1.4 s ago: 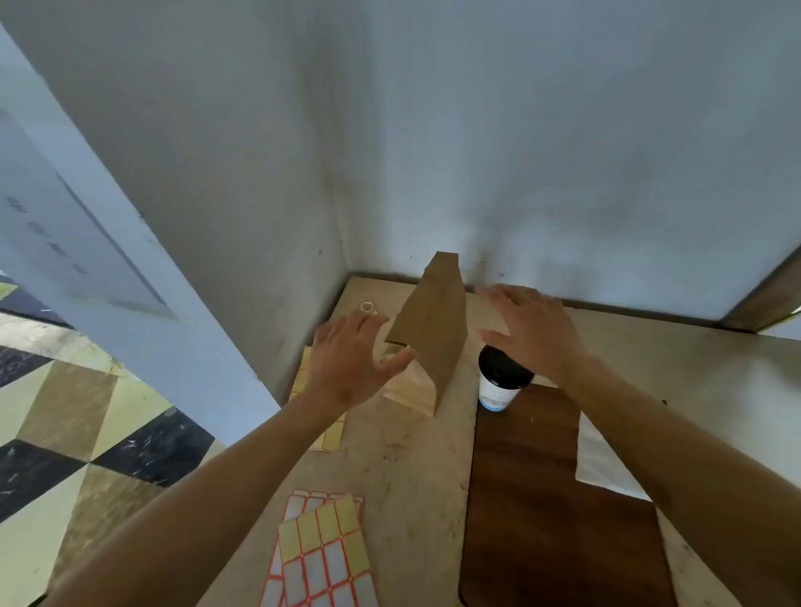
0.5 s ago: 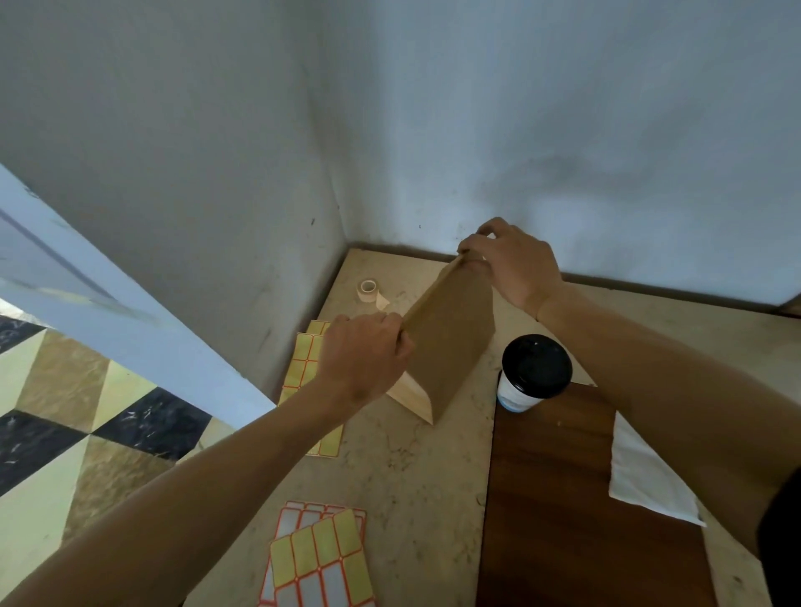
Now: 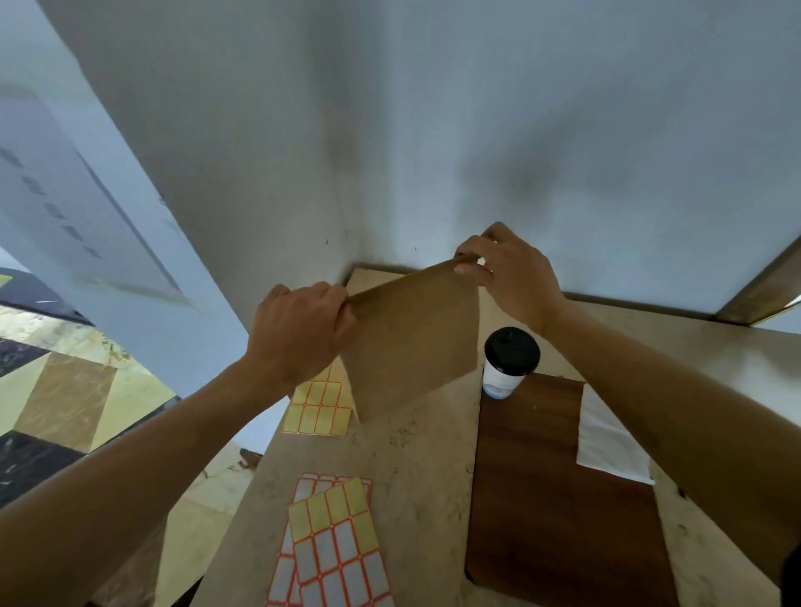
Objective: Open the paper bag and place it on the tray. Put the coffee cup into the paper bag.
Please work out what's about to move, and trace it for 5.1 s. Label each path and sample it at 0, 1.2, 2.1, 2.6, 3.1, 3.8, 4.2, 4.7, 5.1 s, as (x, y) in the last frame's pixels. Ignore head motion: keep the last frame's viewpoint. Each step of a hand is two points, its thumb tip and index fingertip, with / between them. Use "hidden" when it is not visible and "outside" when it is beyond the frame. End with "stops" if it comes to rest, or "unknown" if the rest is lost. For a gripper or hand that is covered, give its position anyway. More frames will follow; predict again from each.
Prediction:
brown paper bag: (413, 340) (565, 562) (570, 571) (582, 582) (581, 551) (572, 540) (573, 538) (579, 531) (584, 539)
left hand: (347, 299)/(334, 320) (505, 496)/(504, 468) (527, 545)/(539, 523) (592, 580)/(541, 561) (562, 583)/(556, 526) (510, 554)/(530, 475) (512, 575)/(560, 468) (520, 564)/(563, 457) (508, 536)/(555, 454)
right hand: (459, 263)/(458, 259) (666, 557)/(662, 527) (637, 577)/(652, 552) (588, 554)/(585, 552) outside/(561, 518) outside/(575, 477) outside/(577, 482) (566, 354)/(560, 331) (516, 384)/(506, 321)

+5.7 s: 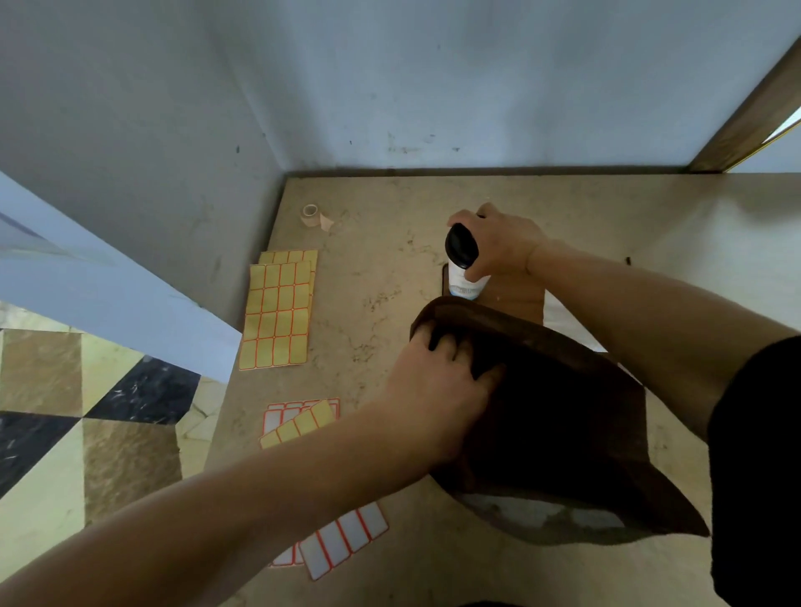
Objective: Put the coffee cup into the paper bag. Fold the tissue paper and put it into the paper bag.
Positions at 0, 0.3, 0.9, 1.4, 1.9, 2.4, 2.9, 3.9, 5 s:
brown paper bag: (544, 426) (538, 415) (529, 406) (509, 437) (515, 403) (508, 404) (516, 415) (519, 430) (494, 434)
white coffee cup with black lid: (466, 259) (502, 223) (595, 377) (519, 437) hidden hidden hidden hidden hidden
left hand: (467, 435)/(512, 345) (475, 462)/(515, 350) (459, 428)/(489, 347) (455, 404)/(482, 352) (450, 451)/(479, 367) (448, 471)/(479, 358) (458, 480)/(489, 357) (456, 485)/(504, 372) (542, 282)/(543, 282)
right hand: (469, 279)/(456, 225) (503, 252)/(495, 165) (588, 461)/(557, 246) (505, 508)/(485, 378) (516, 464)/(484, 367) (450, 453)/(444, 384) (425, 464)/(427, 405) (545, 493)/(525, 392) (639, 308)/(629, 297)

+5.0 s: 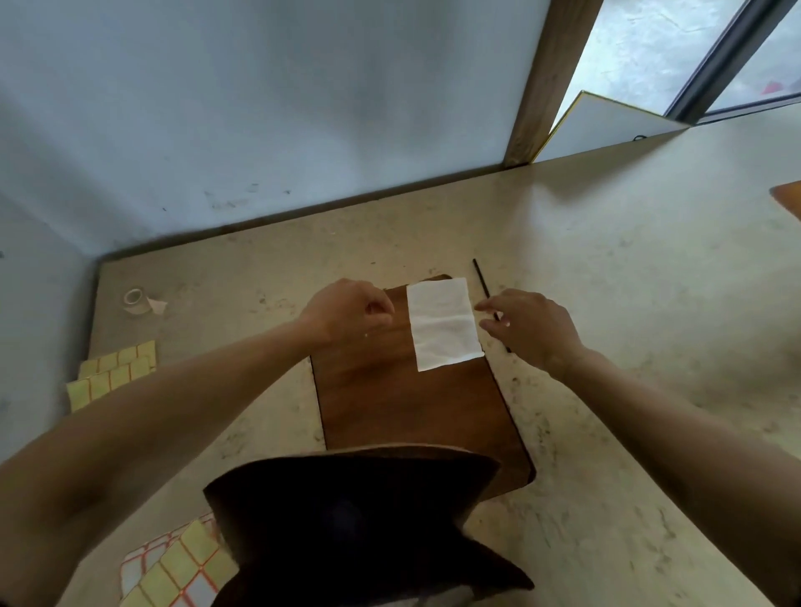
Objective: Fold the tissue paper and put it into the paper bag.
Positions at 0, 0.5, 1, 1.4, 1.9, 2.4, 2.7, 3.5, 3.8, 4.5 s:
white tissue paper: (443, 324) (443, 322) (443, 324) (436, 326) (411, 323) (391, 334) (396, 344) (332, 374) (343, 370) (348, 369)
left hand: (390, 315)/(393, 313) (415, 318)/(414, 310) (416, 315)/(415, 316) (407, 307)/(409, 308) (352, 285)/(357, 283) (286, 304)/(296, 306) (308, 324)/(313, 320) (287, 299)/(294, 302) (304, 289)/(312, 292) (299, 291)/(304, 273)
right hand: (481, 315)/(473, 305) (460, 312)/(454, 306) (456, 315)/(457, 315) (457, 309)/(459, 304) (425, 306)/(427, 303) (408, 295)/(402, 282) (410, 304)/(400, 290) (369, 371)/(373, 297) (342, 358)/(342, 299) (361, 302)/(344, 309)

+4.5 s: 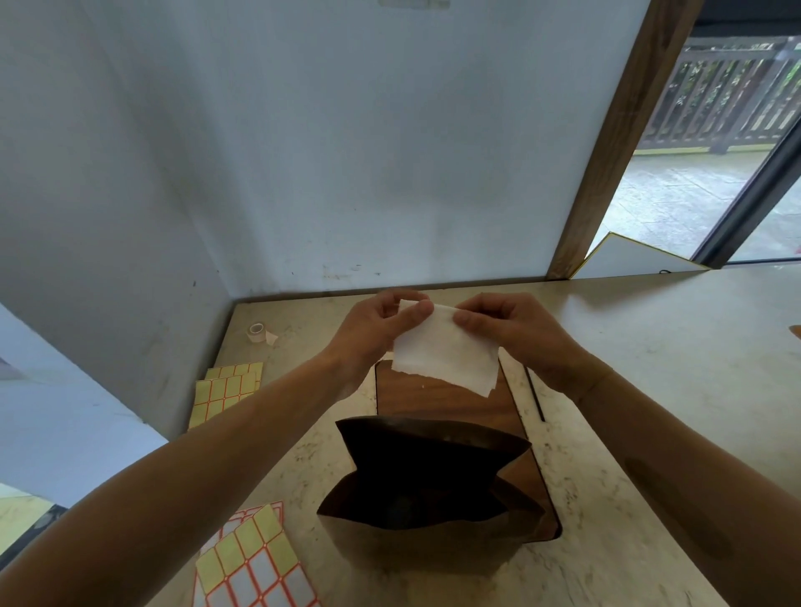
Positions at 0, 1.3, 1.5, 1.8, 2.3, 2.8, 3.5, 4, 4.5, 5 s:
brown paper bag: (429, 496) (429, 496) (429, 496) (429, 496) (429, 496) (440, 508) (445, 490) (438, 521) (439, 519) (435, 490)
white tissue paper: (446, 348) (429, 354) (425, 359) (427, 366) (446, 411) (436, 491) hidden hidden hidden (440, 524)
left hand: (428, 301)/(425, 298) (384, 293)/(392, 304) (405, 317)/(411, 329) (412, 322)/(415, 327) (393, 372)/(397, 372) (384, 485)/(384, 467) (372, 513)/(408, 445) (363, 528)/(392, 470) (367, 539)/(395, 469) (387, 526)/(433, 432)
right hand: (458, 312)/(447, 317) (448, 336)/(435, 336) (448, 341)/(434, 340) (451, 350)/(442, 320) (444, 390)/(434, 390) (433, 467)/(435, 473) (438, 463)/(443, 455) (428, 493)/(440, 489) (430, 490)/(423, 474) (480, 502)/(451, 453)

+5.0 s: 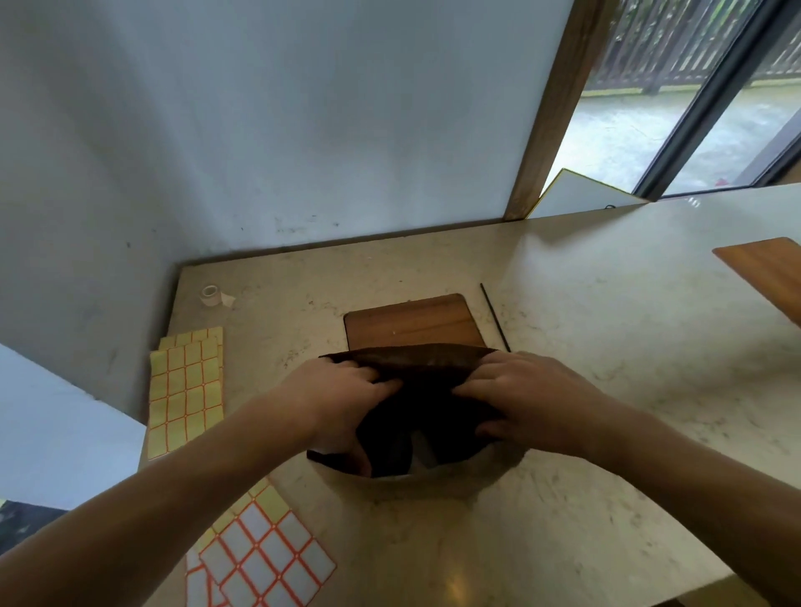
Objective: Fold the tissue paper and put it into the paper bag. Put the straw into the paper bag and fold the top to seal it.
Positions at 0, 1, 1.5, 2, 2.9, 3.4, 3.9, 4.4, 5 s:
brown paper bag: (419, 423) (435, 396) (427, 409) (426, 409) (421, 431) (410, 432) (419, 436) (419, 433) (412, 437)
thin black straw: (496, 317) (496, 317) (486, 307) (464, 280) (451, 373) hidden hidden hidden hidden
left hand: (379, 458)/(415, 368) (412, 448)/(454, 355) (398, 468)/(433, 360) (393, 467)/(426, 362) (385, 473)/(414, 383) (379, 482)/(390, 396) (377, 474)/(397, 383) (380, 471)/(404, 378) (381, 428)/(393, 371)
right hand: (467, 423)/(435, 383) (508, 314)/(513, 311) (509, 336)/(514, 338) (469, 304)/(464, 292) (451, 362)/(440, 345) (409, 406)/(404, 413) (413, 401)/(409, 416) (427, 419)/(424, 420) (449, 452)/(441, 349)

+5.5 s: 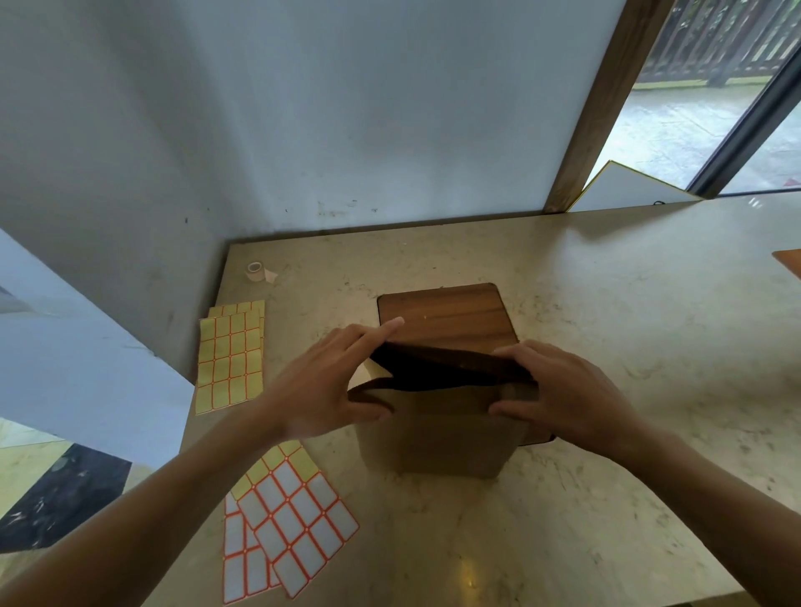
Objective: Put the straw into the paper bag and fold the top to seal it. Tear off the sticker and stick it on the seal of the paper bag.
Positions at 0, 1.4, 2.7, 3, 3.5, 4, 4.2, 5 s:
brown paper bag: (441, 411) (449, 433) (439, 418) (438, 419) (442, 419) (448, 411) stops
left hand: (390, 410)/(400, 321) (424, 425)/(439, 405) (354, 392)/(353, 393) (352, 413)/(357, 407) (361, 421)/(364, 412) (263, 489)/(266, 473) (248, 510)/(246, 489) (272, 518)/(258, 476)
right hand: (489, 406)/(484, 355) (469, 408)/(461, 408) (523, 388)/(508, 357) (516, 389)/(505, 376) (512, 384)/(504, 366) (352, 491)/(353, 481) (303, 519)/(301, 498) (296, 498)/(313, 462)

